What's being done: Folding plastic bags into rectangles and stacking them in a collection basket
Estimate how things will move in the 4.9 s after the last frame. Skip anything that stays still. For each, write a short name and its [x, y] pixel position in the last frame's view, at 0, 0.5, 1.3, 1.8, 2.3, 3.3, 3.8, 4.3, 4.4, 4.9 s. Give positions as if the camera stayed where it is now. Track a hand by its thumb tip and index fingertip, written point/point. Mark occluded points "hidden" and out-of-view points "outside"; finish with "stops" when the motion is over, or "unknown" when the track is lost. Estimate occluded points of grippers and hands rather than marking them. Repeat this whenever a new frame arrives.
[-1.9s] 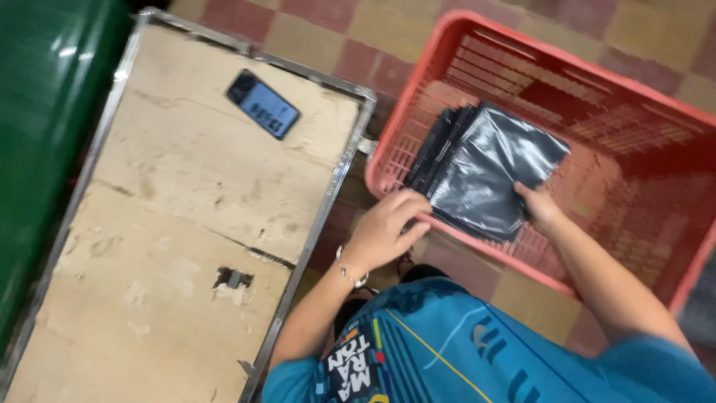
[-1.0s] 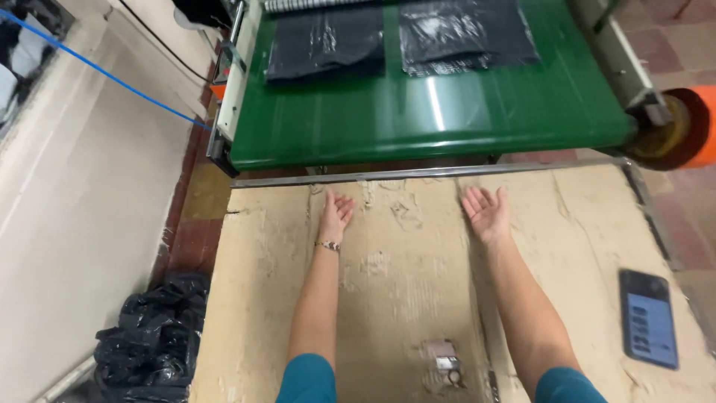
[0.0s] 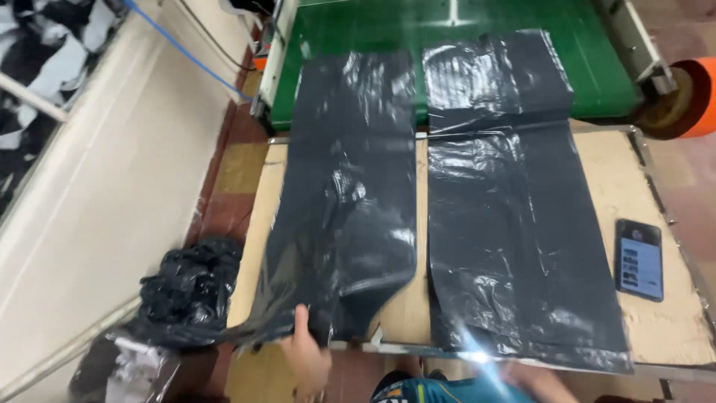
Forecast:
black plastic bag: [341, 196] [342, 298] [340, 205] [335, 206] [345, 190] [348, 227] [353, 245] [343, 247] [353, 245] [361, 273]
black plastic bag: [517, 201] [497, 207] stops
left hand: [299, 307]/[303, 320] outside [284, 269]/[280, 271] [289, 271]/[270, 264] [303, 253]/[290, 231] [281, 194]/[322, 198] [302, 213]/[285, 201] [304, 297]/[297, 256] [301, 304]/[298, 294] [306, 248]/[311, 254]
right hand: [507, 374]/[500, 370] [411, 386]/[411, 374] [420, 259]/[434, 254] [409, 266]/[424, 247] [370, 260]/[370, 239] [403, 220]/[398, 220] [390, 266]/[399, 254] [376, 243]/[384, 215] [327, 306]/[330, 263] [378, 310]/[369, 312]

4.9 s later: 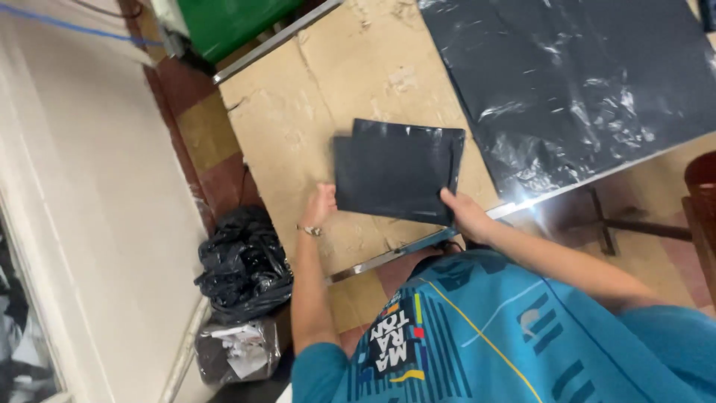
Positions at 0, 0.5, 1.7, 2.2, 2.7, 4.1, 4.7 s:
black plastic bag: [399, 171] [372, 191] [362, 189] stops
black plastic bag: [565, 84] [551, 53] [697, 26] outside [541, 8] [560, 62] [588, 64]
left hand: [329, 178]/[336, 180] [374, 176]/[357, 159] [544, 184]/[546, 176] [679, 238]/[680, 234] [410, 6]/[397, 19] [410, 77]/[432, 78] [508, 174]/[503, 173]
right hand: [437, 199]/[427, 205] [673, 81]/[705, 73] outside outside outside [644, 70]/[652, 67] [523, 180]/[522, 131]

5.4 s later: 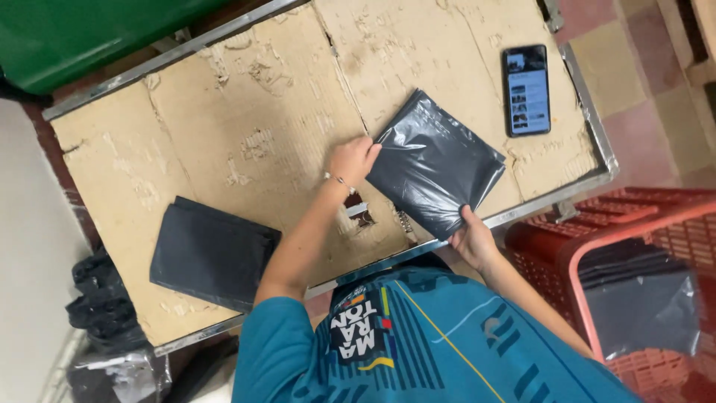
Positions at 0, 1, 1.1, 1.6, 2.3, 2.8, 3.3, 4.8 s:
black plastic bag: [213, 254] [213, 254] [208, 256] [185, 264] [234, 306] outside [609, 355] [625, 312]
black plastic bag: [434, 165] [228, 234] [228, 236] [209, 241] [245, 276] outside [604, 352] [625, 312]
left hand: [383, 147]/[367, 153] [151, 250]/[138, 255] [158, 247]/[146, 254] [192, 248]/[141, 236] [232, 336]/[237, 310] [692, 388]/outside [635, 304]/[623, 267] [700, 350]/[707, 332]
right hand: [461, 205]/[455, 213] [252, 272]/[256, 254] [241, 277]/[248, 259] [201, 337]/[190, 311] [276, 323]/[275, 258] outside [629, 372]/[623, 367] [642, 345]/[635, 362]

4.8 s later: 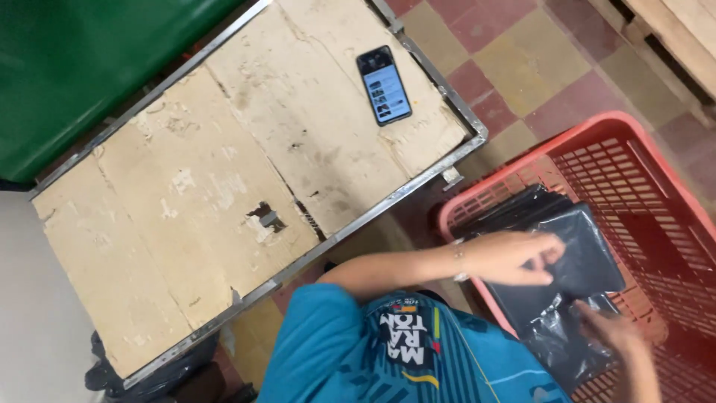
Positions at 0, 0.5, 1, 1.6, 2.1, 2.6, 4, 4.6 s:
black plastic bag: [559, 274] [540, 267] [540, 267] [540, 267] [540, 267] [540, 267] hidden hidden
black plastic bag: [559, 274] [540, 267] [540, 267] [540, 267] [540, 267] [540, 267] hidden hidden
black plastic bag: hidden hidden hidden hidden [56, 22] [67, 69] [151, 208] [147, 215]
black plastic bag: hidden hidden hidden hidden outside outside [302, 80] [302, 80]
smartphone: [385, 85] [385, 85] [383, 85] [390, 112] stops
left hand: [548, 280]/[554, 262] [284, 290]/[283, 292] [205, 315]/[208, 316] [160, 186]/[163, 188] [67, 135]/[106, 134] [67, 149]/[77, 137] [94, 302]/[101, 307] [142, 323]/[139, 328]
right hand: [575, 302]/[581, 324] [432, 211]/[449, 223] [355, 127]/[400, 103] [340, 140]/[370, 113] [242, 54]/[239, 54] [223, 46]/[223, 50] [202, 191]/[221, 172] [242, 223]/[246, 210]

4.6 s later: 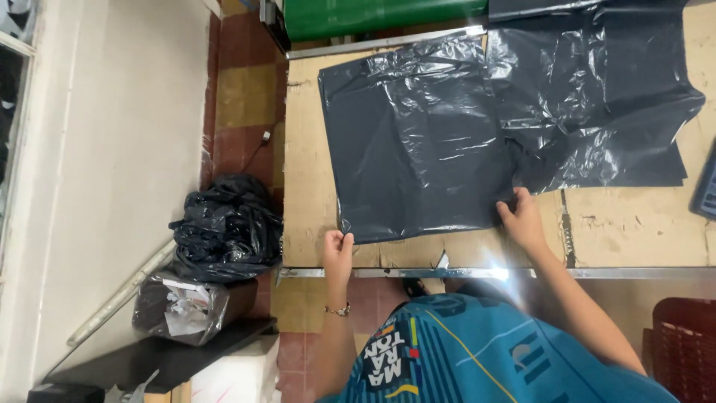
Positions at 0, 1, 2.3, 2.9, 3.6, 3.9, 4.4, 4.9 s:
black plastic bag: [416, 143] [410, 146] [408, 195] [398, 213] [436, 207] [430, 204] [376, 193] [376, 193]
black plastic bag: [593, 95] [593, 95] [593, 95] [593, 95] [593, 95] [593, 95] [537, 117] [539, 114]
left hand: [350, 238]/[344, 240] [420, 161]/[408, 143] [407, 192]/[392, 160] [408, 281]/[392, 280] [391, 196]/[374, 195] [380, 193]/[372, 187] [472, 141]/[461, 138] [487, 133]/[483, 140]
right hand: [499, 204]/[508, 195] [436, 79]/[444, 34] [396, 189]/[403, 153] [399, 286]/[392, 264] [463, 225]/[459, 234] [479, 235]/[475, 233] [690, 103]/outside [671, 98]/[677, 60]

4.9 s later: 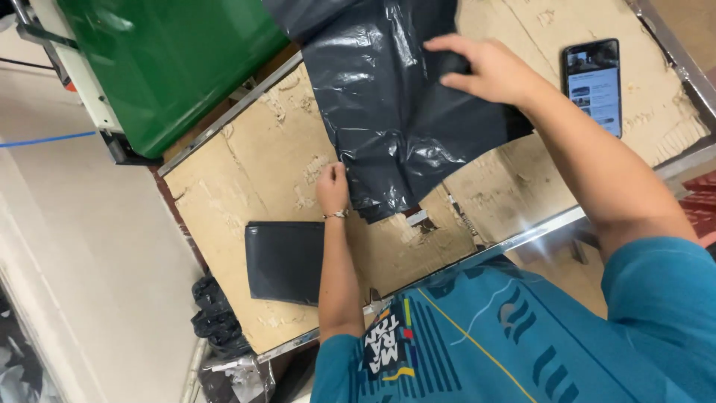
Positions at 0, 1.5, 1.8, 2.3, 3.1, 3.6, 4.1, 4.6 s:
black plastic bag: [397, 95] [469, 227] [418, 127] [419, 132] [430, 163] [433, 160] [446, 161] [494, 158]
left hand: [339, 164]/[344, 168] [319, 384]/[323, 371] [299, 144]/[283, 114] [306, 123]/[295, 129] [302, 163]/[338, 150] [334, 199]/[318, 189] [436, 264]/[430, 262] [408, 151]/[412, 172]
right hand: [447, 82]/[428, 45] outside/[713, 103] outside [420, 19]/outside [490, 136]/[490, 138] [538, 178]/[514, 169] [425, 254]/[416, 226] [519, 214]/[510, 225]

